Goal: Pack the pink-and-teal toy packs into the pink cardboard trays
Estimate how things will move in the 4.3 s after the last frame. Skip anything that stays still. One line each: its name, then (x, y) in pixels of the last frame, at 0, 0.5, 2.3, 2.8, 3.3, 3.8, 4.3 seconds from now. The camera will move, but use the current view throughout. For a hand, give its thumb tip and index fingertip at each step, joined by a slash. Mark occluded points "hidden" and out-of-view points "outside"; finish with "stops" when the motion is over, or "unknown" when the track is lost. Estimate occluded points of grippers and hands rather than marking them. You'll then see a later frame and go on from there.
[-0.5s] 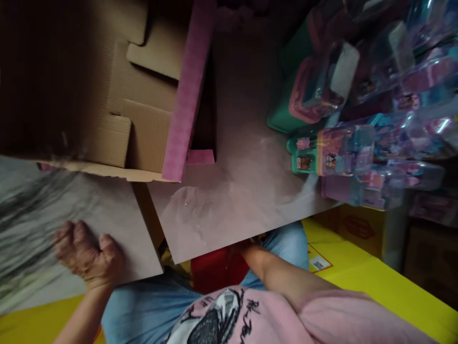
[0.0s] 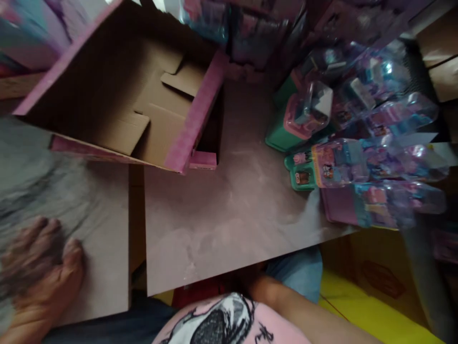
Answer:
pink cardboard tray: (132, 94) (132, 94) (212, 228) (209, 225) (217, 234) (214, 242) (225, 226)
toy pack with green base: (326, 164) (326, 164) (326, 164) (324, 163) (227, 188) (191, 197) (310, 163)

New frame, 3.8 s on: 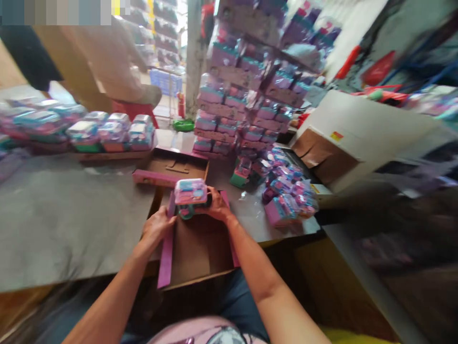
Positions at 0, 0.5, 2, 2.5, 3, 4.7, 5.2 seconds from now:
pink cardboard tray: (198, 241) (206, 231) (213, 238) (211, 239) (210, 233) stops
toy pack with green base: (191, 196) (254, 190) stops
toy pack with purple base: (281, 210) (281, 210) (200, 210) (204, 196) (218, 199) hidden hidden
left hand: (176, 215)/(169, 215) (186, 208)/(181, 211) (185, 219)/(180, 214) (182, 220)/(180, 215) (208, 214)/(198, 193) unknown
right hand: (199, 210)/(206, 188) (249, 198)/(265, 194) (209, 221)/(198, 184) (204, 202)/(211, 186) (229, 198)/(217, 192) (270, 194)/(277, 193) (309, 195)/(321, 193)

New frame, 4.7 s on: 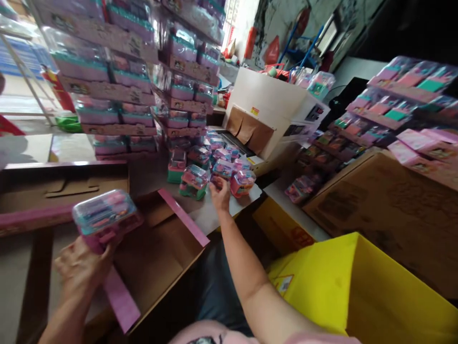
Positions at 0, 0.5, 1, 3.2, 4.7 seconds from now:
toy pack with purple base: (223, 171) (223, 171) (220, 178) (152, 192) (143, 196)
right hand: (209, 183)/(216, 179) (243, 171)/(252, 166) (217, 179)/(225, 166) (170, 202)/(170, 202) (136, 218)/(123, 206)

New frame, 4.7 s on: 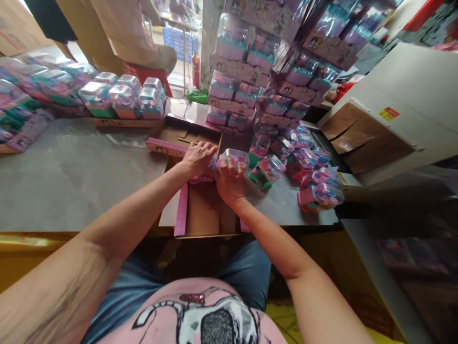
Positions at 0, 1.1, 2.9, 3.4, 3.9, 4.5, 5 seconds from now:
pink cardboard tray: (211, 205) (209, 203) hidden hidden (208, 206) (203, 216) (222, 202)
toy pack with green base: (267, 172) (267, 172) (267, 172) (267, 172) (269, 170) (237, 169) (239, 172)
toy pack with purple base: (232, 163) (232, 161) (401, 259) (401, 268) (401, 276) stops
left hand: (213, 171)/(217, 148) (187, 187)/(184, 180) unknown
right hand: (220, 177)/(215, 165) (192, 168)/(194, 146) (414, 256)/(424, 245) unknown

